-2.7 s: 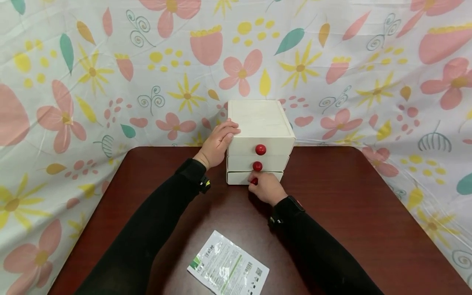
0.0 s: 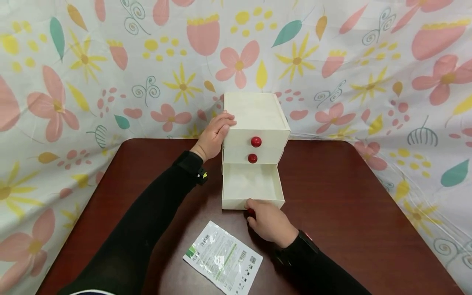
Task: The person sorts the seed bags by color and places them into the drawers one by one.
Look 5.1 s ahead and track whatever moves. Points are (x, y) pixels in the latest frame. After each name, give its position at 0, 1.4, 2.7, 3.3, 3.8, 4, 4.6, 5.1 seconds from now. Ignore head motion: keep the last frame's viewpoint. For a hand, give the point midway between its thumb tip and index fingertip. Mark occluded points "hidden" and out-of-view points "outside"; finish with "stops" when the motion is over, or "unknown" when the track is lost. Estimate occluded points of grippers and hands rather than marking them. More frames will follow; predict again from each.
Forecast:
flower seed packet: (223, 259) (223, 259) (223, 259) (224, 258) (229, 259) (231, 259) (240, 256) (231, 257)
left hand: (239, 125) (221, 146) (207, 237) (213, 243) (225, 247) (221, 245) (221, 248) (233, 246)
right hand: (255, 215) (282, 249) (271, 264) (257, 261) (257, 256) (265, 251) (277, 256) (245, 254)

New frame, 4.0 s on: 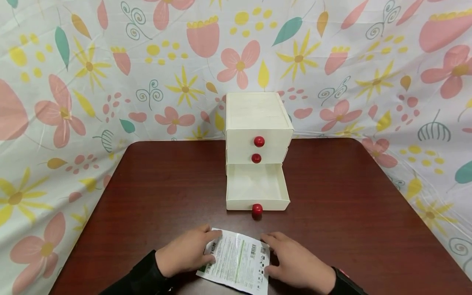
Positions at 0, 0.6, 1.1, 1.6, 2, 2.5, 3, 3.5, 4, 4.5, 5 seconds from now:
flower seed packet: (236, 260) (245, 257) (235, 258) (239, 256) (242, 254) (243, 253) (242, 246) (245, 244) (250, 237) (282, 213) (282, 196)
left hand: (225, 247) (225, 249) (237, 247) (239, 240) (240, 236) (233, 235) (222, 237) (220, 237) (219, 232) (205, 192) (201, 175)
right hand: (269, 253) (282, 257) (249, 255) (255, 242) (261, 237) (267, 241) (272, 239) (281, 243) (289, 235) (327, 217) (329, 216)

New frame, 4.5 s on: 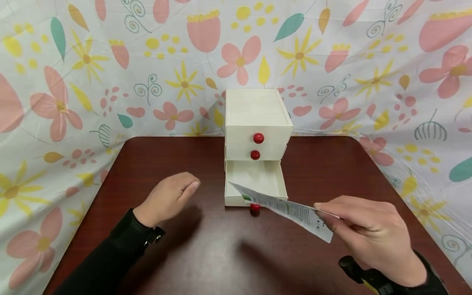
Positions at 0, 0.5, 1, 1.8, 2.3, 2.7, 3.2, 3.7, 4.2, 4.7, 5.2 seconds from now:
flower seed packet: (284, 210) (285, 193) (272, 192) (250, 202) (249, 195) (251, 191) (250, 184) (249, 178) (247, 171) stops
left hand: (205, 189) (200, 172) (197, 162) unknown
right hand: (329, 214) (331, 213) (304, 208) (266, 209) (265, 205) (263, 201) (261, 197) (258, 194) (256, 188) stops

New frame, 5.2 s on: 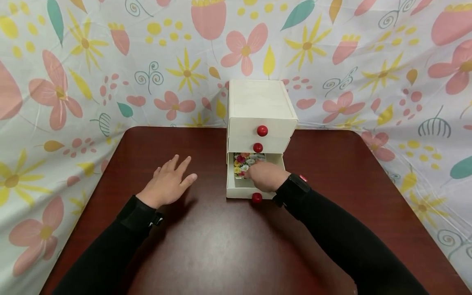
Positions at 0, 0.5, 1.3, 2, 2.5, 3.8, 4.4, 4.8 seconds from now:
flower seed packet: (249, 165) (247, 169) (251, 170) (262, 169) stops
right hand: (259, 182) (254, 182) (255, 180) (269, 188) (278, 192) (282, 214) (278, 217) (266, 213)

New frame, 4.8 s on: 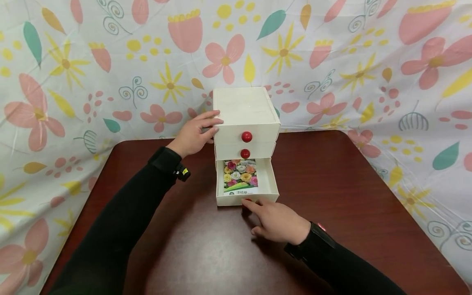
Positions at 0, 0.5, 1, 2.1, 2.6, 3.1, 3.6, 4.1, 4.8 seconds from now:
cream drawer with red knob: (246, 184) (246, 183) (246, 182) (245, 181) (244, 175) (244, 170) (243, 165) stops
right hand: (254, 217) (250, 211) (248, 208) (249, 203) (247, 189) (247, 178) (247, 170) (247, 170) (247, 177)

